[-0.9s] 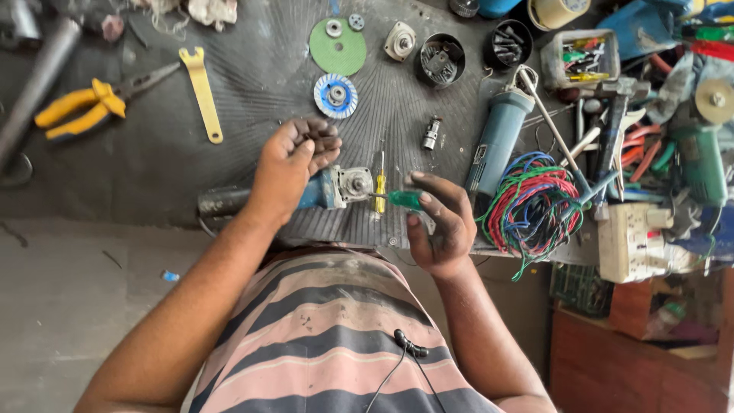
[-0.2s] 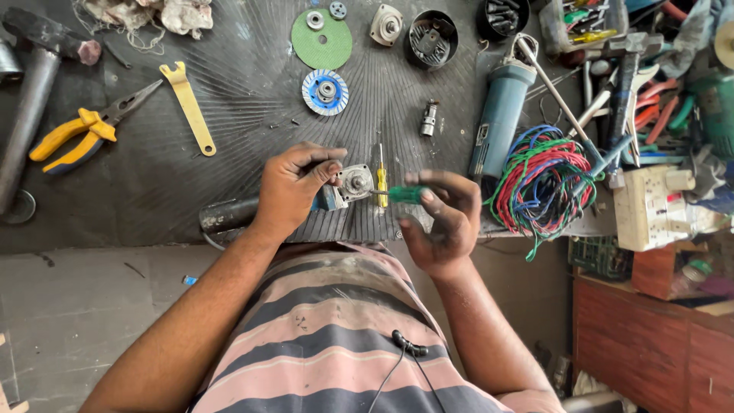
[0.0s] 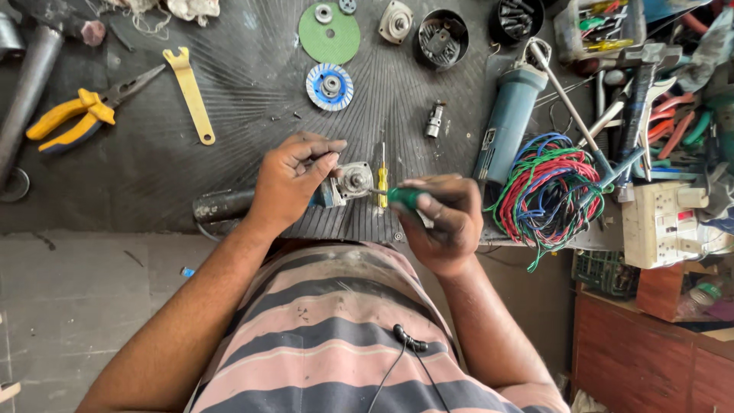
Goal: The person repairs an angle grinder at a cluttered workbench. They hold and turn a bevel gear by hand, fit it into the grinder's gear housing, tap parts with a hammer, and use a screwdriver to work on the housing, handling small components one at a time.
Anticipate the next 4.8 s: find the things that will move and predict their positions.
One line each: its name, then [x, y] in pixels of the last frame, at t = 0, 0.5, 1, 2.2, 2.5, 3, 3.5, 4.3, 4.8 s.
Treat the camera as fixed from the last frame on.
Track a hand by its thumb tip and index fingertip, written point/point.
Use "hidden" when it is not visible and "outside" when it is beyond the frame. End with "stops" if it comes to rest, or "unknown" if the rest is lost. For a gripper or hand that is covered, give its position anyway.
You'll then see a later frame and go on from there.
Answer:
green-handled screwdriver: [399, 196] [390, 191] [392, 194] [392, 198] [386, 183] [365, 155] [365, 155] [355, 176] [358, 186]
left hand: [333, 160]/[340, 148] [335, 164]/[343, 152] [336, 172]/[333, 164] [339, 171]/[337, 142] [340, 173]/[337, 141] [333, 179]/[337, 143] [336, 181]/[339, 147] [336, 180]/[341, 151] [338, 184]/[342, 163]
right hand: [393, 204]/[420, 195] [399, 206]/[410, 194] [399, 202]/[414, 192] [392, 207]/[409, 196] [394, 196]/[403, 170] [371, 166]/[380, 133] [368, 166]/[378, 137] [362, 192]/[366, 177] [376, 200]/[357, 192]

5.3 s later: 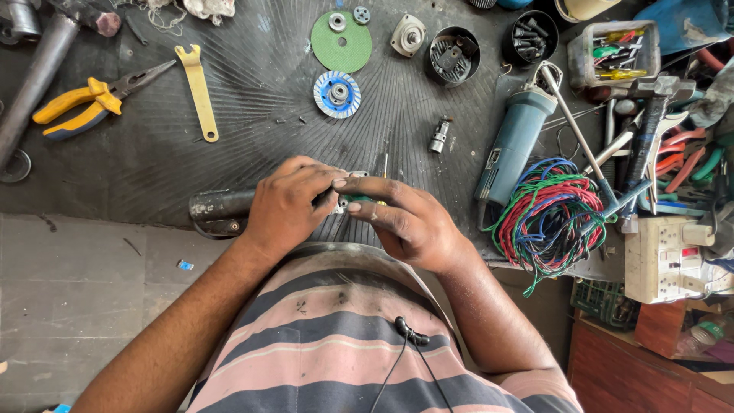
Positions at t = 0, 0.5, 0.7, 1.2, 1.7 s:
green-handled screwdriver: [354, 198] [352, 178] [351, 172] [349, 170] [348, 167]
left hand: [336, 195]/[340, 177] [335, 186]/[335, 173] [331, 186]/[338, 163] [380, 191]/[371, 158] [374, 175]/[382, 145]
right hand: [373, 214]/[352, 204] [358, 190]/[354, 166] [343, 181]/[355, 150] [337, 169]/[344, 150] [346, 180]/[352, 156]

